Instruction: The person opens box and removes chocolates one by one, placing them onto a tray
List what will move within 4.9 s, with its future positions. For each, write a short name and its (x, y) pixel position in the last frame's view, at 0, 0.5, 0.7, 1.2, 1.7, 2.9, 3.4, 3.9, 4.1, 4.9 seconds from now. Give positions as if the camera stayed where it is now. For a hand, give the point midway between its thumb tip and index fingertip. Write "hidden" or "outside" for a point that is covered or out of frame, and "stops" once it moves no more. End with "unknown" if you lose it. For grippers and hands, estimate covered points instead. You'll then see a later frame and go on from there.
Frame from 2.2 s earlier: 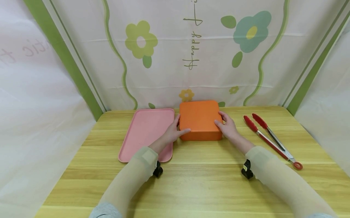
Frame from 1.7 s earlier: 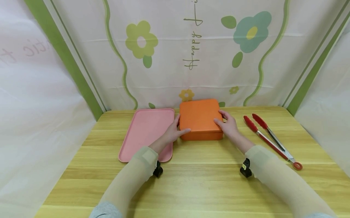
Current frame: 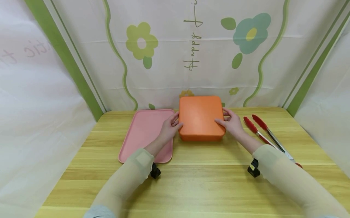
orange box lid: (201, 116) (202, 119) (204, 123) (205, 133) (207, 146) (207, 163) stops
left hand: (181, 118) (181, 121) (181, 124) (181, 132) (182, 144) (182, 161) stops
right hand: (220, 113) (222, 116) (224, 118) (227, 125) (229, 137) (227, 153) (226, 154) stops

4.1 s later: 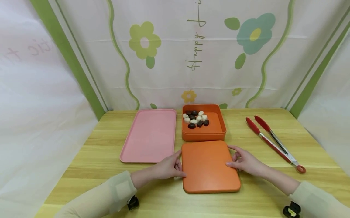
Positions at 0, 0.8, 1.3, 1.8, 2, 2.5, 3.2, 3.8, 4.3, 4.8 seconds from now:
left hand: (184, 162) (183, 162) (184, 161) (183, 155) (181, 145) (180, 123) (180, 120) (181, 122) stops
right hand: (228, 155) (226, 156) (228, 156) (232, 149) (233, 143) (247, 133) (258, 126) (265, 127) (271, 135) (272, 138)

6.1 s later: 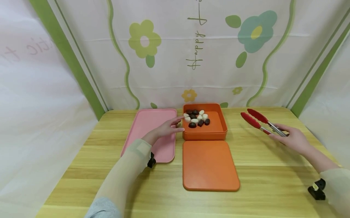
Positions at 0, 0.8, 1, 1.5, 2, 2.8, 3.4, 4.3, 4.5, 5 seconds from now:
red-tipped metal tongs: (270, 129) (264, 123) (260, 121) (248, 117) (238, 114) (222, 118) (219, 122) (217, 122) (218, 122) (227, 120)
right hand: (274, 130) (259, 124) (256, 122) (246, 117) (236, 115) (221, 119) (216, 123) (213, 123) (214, 123) (221, 121)

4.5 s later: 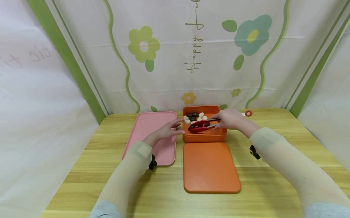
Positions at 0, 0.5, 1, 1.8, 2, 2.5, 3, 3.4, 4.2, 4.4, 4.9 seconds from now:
red-tipped metal tongs: (214, 123) (220, 120) (224, 116) (216, 110) (213, 110) (201, 111) (186, 110) (175, 113) (166, 115) (165, 116) (164, 118)
round dark chocolate: (192, 128) (195, 123) (199, 118) (190, 111) (186, 111) (176, 112) (162, 112) (153, 115) (146, 116) (146, 117) (146, 119)
right hand: (213, 125) (220, 122) (223, 118) (216, 111) (213, 111) (201, 112) (185, 111) (174, 113) (165, 115) (164, 117) (162, 118)

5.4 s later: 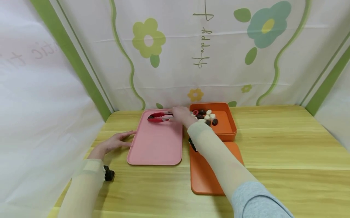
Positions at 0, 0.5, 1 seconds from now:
red-tipped metal tongs: (169, 116) (170, 115) (177, 107)
right hand: (168, 117) (168, 115) (174, 106)

